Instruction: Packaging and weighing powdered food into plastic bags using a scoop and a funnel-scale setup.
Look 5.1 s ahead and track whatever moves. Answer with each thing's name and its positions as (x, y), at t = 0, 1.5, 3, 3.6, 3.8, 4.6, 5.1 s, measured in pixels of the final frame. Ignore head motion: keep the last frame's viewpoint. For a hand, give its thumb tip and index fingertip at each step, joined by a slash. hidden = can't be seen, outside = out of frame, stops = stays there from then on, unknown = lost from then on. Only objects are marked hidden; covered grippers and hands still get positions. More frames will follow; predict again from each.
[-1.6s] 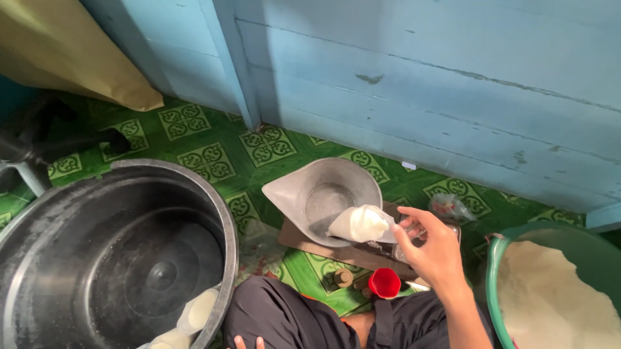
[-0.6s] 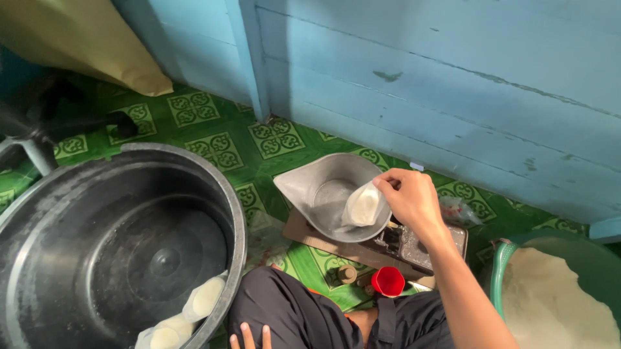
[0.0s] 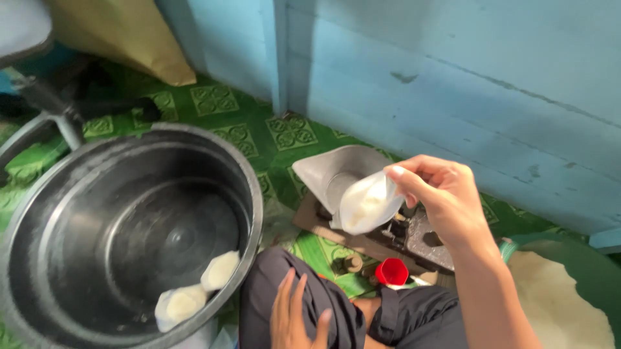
clear plastic bag of white powder: (368, 204) (286, 303) (305, 300) (303, 303) (302, 300) (308, 301) (310, 307)
left hand: (330, 313)/(305, 280) (276, 305)/(275, 292) (312, 326)/(287, 284) (308, 328)/(285, 290) (307, 326)/(284, 289) (304, 326)/(284, 290) (313, 323)/(289, 291)
right hand: (395, 174)/(388, 177) (296, 295)/(296, 301) (320, 281)/(319, 282) (301, 327)/(304, 297) (305, 329)/(298, 321) (335, 307)/(318, 302) (313, 296)/(314, 288)

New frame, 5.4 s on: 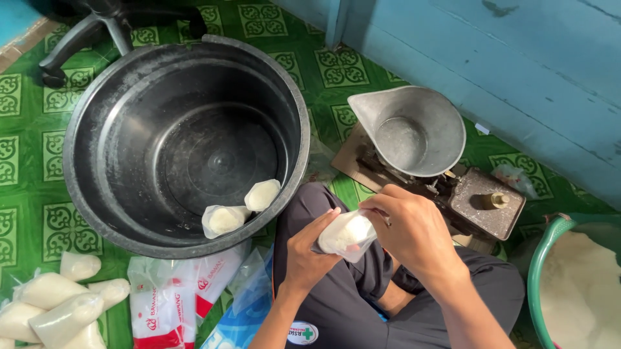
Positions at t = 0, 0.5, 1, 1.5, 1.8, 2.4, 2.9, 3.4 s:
clear plastic bag of white powder: (347, 235) (391, 208) (457, 142) (442, 150) (435, 162) (437, 159) (435, 143) (435, 143)
left hand: (350, 246)/(336, 212) (408, 220)/(395, 173) (453, 132)/(474, 113) (444, 136)/(457, 124) (442, 149)/(454, 130) (456, 157)/(464, 114) (342, 225)/(340, 207) (256, 296)/(249, 271)
right hand: (370, 217)/(365, 210) (420, 187)/(415, 179) (514, 103)/(509, 98) (484, 115)/(476, 116) (477, 124)/(468, 125) (480, 147)/(482, 133) (486, 267)/(485, 264) (431, 323)/(422, 329)

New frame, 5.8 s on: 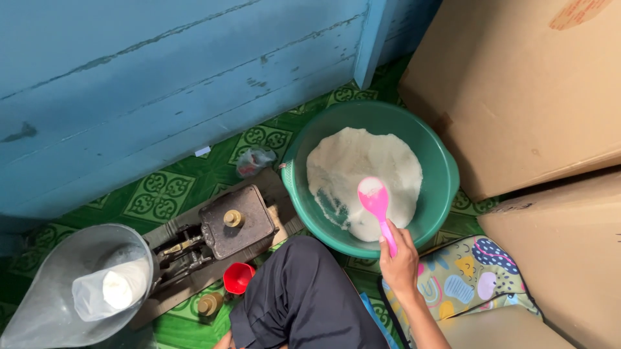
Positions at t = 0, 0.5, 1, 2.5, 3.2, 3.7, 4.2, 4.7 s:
pink plastic spoon: (377, 208) (375, 207) (366, 215) outside outside outside stops
right hand: (384, 240)/(387, 220) (383, 240)/(385, 220) (384, 245)/(385, 224) outside/(79, 330) (58, 347)/(76, 322) (63, 348)/(80, 324) (61, 348)/(81, 323) (58, 348)/(81, 324)

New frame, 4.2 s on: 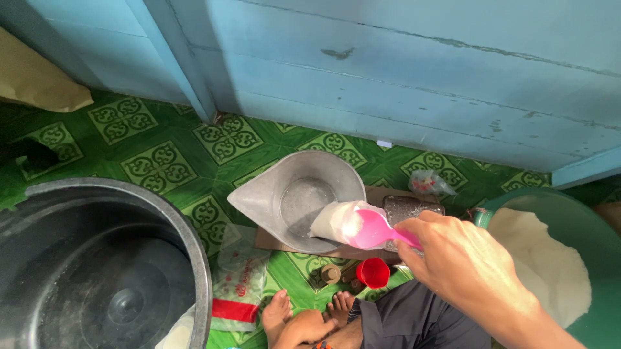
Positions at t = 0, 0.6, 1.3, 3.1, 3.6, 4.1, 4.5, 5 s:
pink plastic spoon: (379, 231) (379, 230) (440, 234) (499, 245) (542, 258) (554, 264) (579, 271) (609, 286)
left hand: (301, 295)/(327, 305) (307, 288)/(301, 297) (291, 283)/(292, 280) unknown
right hand: (403, 249)/(408, 236) (405, 248)/(408, 238) (479, 262)/(471, 240) (508, 264)/(499, 259) (554, 294)/(543, 278) (562, 303)/(553, 285) (599, 313)/(595, 291) outside

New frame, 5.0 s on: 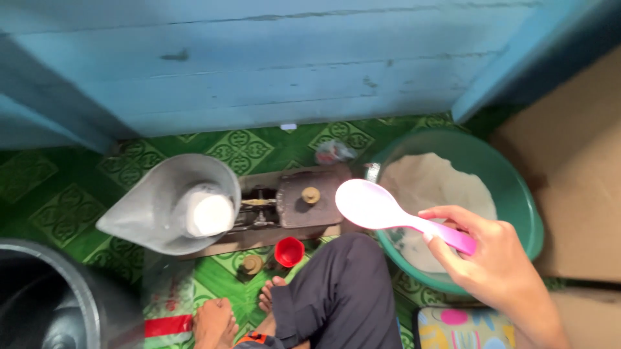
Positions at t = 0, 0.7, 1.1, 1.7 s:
pink plastic spoon: (394, 214) (237, 231) (205, 226) (201, 222)
left hand: (224, 302)/(227, 313) (218, 305)/(220, 319) (215, 306)/(217, 321) (212, 307)/(217, 322)
right hand: (433, 241)/(427, 218) (264, 239)/(266, 226) (228, 236)/(229, 225) (244, 250)/(223, 225)

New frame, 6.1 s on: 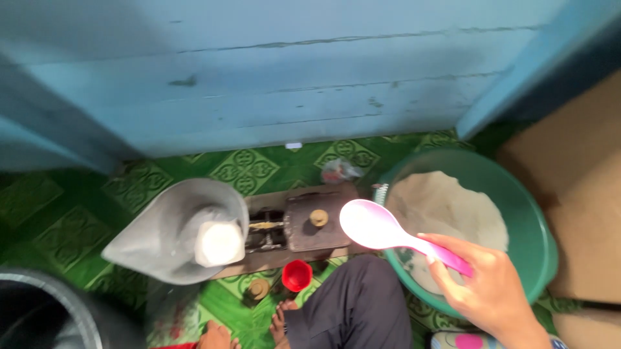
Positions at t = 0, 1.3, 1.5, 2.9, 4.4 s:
pink plastic spoon: (395, 234) (200, 263) (200, 265) (403, 232) (421, 215)
left hand: (229, 331)/(219, 332) (211, 334)/(210, 339) (211, 335)/(211, 341) (207, 315)/(212, 315) unknown
right hand: (436, 268)/(427, 242) (242, 288)/(223, 261) (238, 290)/(226, 266) (419, 254)/(411, 245) (429, 256)/(427, 232)

